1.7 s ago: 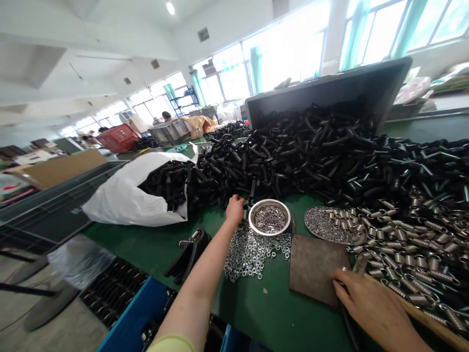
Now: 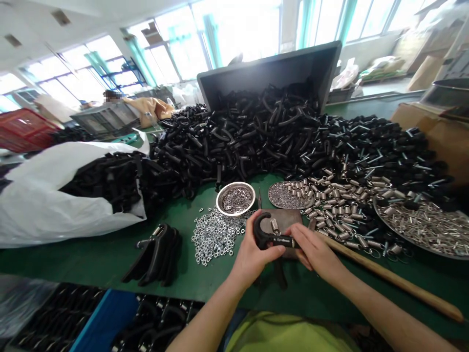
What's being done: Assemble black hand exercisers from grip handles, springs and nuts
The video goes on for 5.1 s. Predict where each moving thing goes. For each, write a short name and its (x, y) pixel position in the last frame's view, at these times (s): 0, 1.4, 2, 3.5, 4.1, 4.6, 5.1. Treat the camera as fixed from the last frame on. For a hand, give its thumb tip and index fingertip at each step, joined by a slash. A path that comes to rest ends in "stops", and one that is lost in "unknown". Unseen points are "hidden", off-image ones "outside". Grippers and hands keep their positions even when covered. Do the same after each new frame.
black grip handle with spring and knob: (281, 266) (280, 253) (280, 253) (282, 254) (268, 246) stops
black hooked grip handle: (259, 237) (260, 250) (260, 250) (266, 234) (272, 228) (285, 250) (285, 251)
wooden-handled hammer: (383, 273) (383, 273) hidden (383, 255) (403, 275) stops
left hand: (282, 248)/(263, 214) (236, 203)/(236, 203) (246, 211)/(243, 216) (261, 252)/(272, 233) (267, 246)/(270, 231) (284, 259)/(282, 243) (277, 202)/(278, 202)
right hand: (292, 231)/(285, 237) (234, 202)/(236, 195) (264, 203)/(264, 208) (321, 229)/(318, 222) (345, 248)/(336, 234) (312, 265)/(307, 258) (308, 200)/(307, 199)

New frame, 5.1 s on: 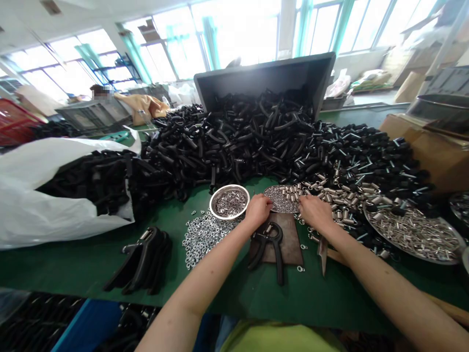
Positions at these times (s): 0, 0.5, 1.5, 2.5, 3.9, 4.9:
black grip handle with spring and knob: (258, 253) (258, 253) (257, 258) (263, 238) (260, 241) (259, 242)
wooden-handled hammer: (392, 283) (392, 283) (392, 283) (393, 288) (318, 258) (337, 269)
left hand: (271, 207)/(272, 206) (274, 200)/(274, 200) (270, 241)/(270, 240) (266, 246)/(270, 240) (261, 254)/(261, 251) (259, 250)/(257, 249)
right hand: (302, 205)/(300, 204) (285, 202)/(286, 202) (272, 219)/(272, 221) (340, 262)/(343, 256) (308, 250)/(296, 234) (312, 250)/(305, 232)

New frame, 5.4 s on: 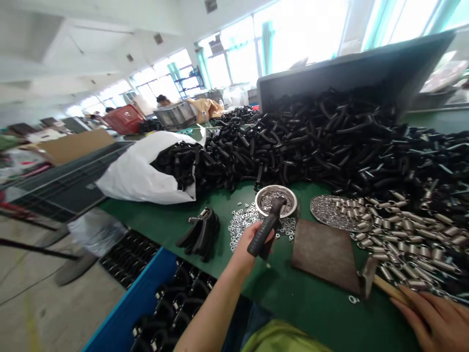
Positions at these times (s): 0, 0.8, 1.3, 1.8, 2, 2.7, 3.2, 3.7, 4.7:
stack of black hand exercisers: (201, 233) (200, 228) (194, 228) (192, 228) (181, 229) (190, 237) (191, 238) (106, 336) outside
left hand: (271, 230)/(271, 231) (194, 223)/(189, 231) (186, 212)/(196, 229) (182, 220)/(196, 227) (187, 246)/(193, 235) (201, 257)/(207, 246) (204, 258)/(205, 240) outside/(115, 335) outside

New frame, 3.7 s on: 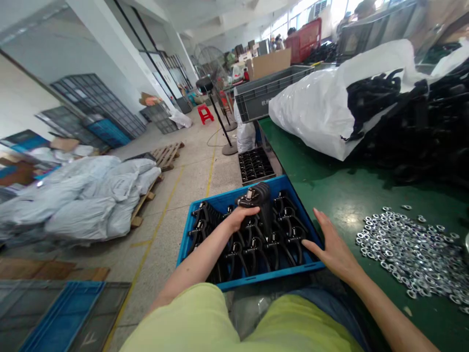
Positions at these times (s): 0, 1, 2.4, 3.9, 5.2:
stack of black hand exercisers: (258, 201) (223, 217) hidden hidden hidden
black grip handle: hidden hidden hidden (416, 269) outside
left hand: (259, 211)/(260, 205) (227, 207)/(227, 212) outside (404, 267)/(410, 270) unknown
right hand: (305, 238)/(315, 210) (306, 241)/(307, 218) unknown

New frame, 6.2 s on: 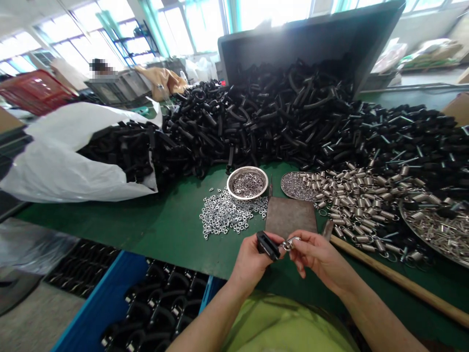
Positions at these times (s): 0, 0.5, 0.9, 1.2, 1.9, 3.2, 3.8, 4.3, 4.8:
black grip handle: (267, 246) (275, 250) (283, 248) (280, 255) (286, 245) (273, 234) (269, 239) (268, 236) (276, 227)
steel coil spring: (291, 243) (295, 231) (294, 231) (295, 239) hidden (266, 212) (263, 216) (263, 213) (280, 213)
adjusting screw with black knob: hidden hidden hidden hidden hidden (308, 217) (283, 232) (284, 231) (286, 230)
left hand: (287, 252)/(283, 246) (292, 247)/(285, 245) (308, 260)/(298, 250) (297, 257)/(291, 258) (284, 220)/(295, 243) (270, 219)/(274, 224) (268, 224)/(271, 227) (268, 222)/(271, 225) (290, 238)/(275, 220)
right hand: (292, 241)/(289, 246) (291, 237)/(291, 230) (290, 236)/(288, 234) (316, 213)/(316, 216) (299, 239)/(290, 221) (316, 219)/(309, 212) (289, 230)/(280, 223) (283, 234)/(279, 224) (282, 213)/(283, 219)

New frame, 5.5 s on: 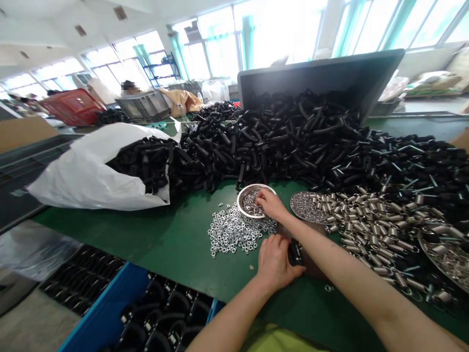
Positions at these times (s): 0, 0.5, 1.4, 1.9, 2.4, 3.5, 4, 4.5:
black grip handle: (295, 253) (294, 254) (296, 251) (298, 250) (284, 235) (303, 238) (300, 251) (300, 250)
steel coil spring: hidden hidden (305, 246) (307, 246) (301, 230) (305, 227) (309, 235) (311, 243)
adjusting screw with black knob: (299, 260) (298, 263) (301, 258) (302, 257) (291, 234) hidden (304, 258) (305, 260)
left hand: (306, 272)/(293, 245) (302, 269)/(292, 246) (303, 262)/(296, 237) (304, 261)/(297, 236) (298, 238)/(285, 225) (303, 242)/(302, 231) (310, 268)/(305, 239) (308, 268)/(298, 242)
right hand: (258, 200)/(255, 198) (296, 238)/(298, 243) (313, 245)/(313, 245) (308, 210)/(308, 210) (319, 213)/(317, 213) (310, 239)/(304, 227) (312, 244)/(309, 245) (378, 291)/(380, 286)

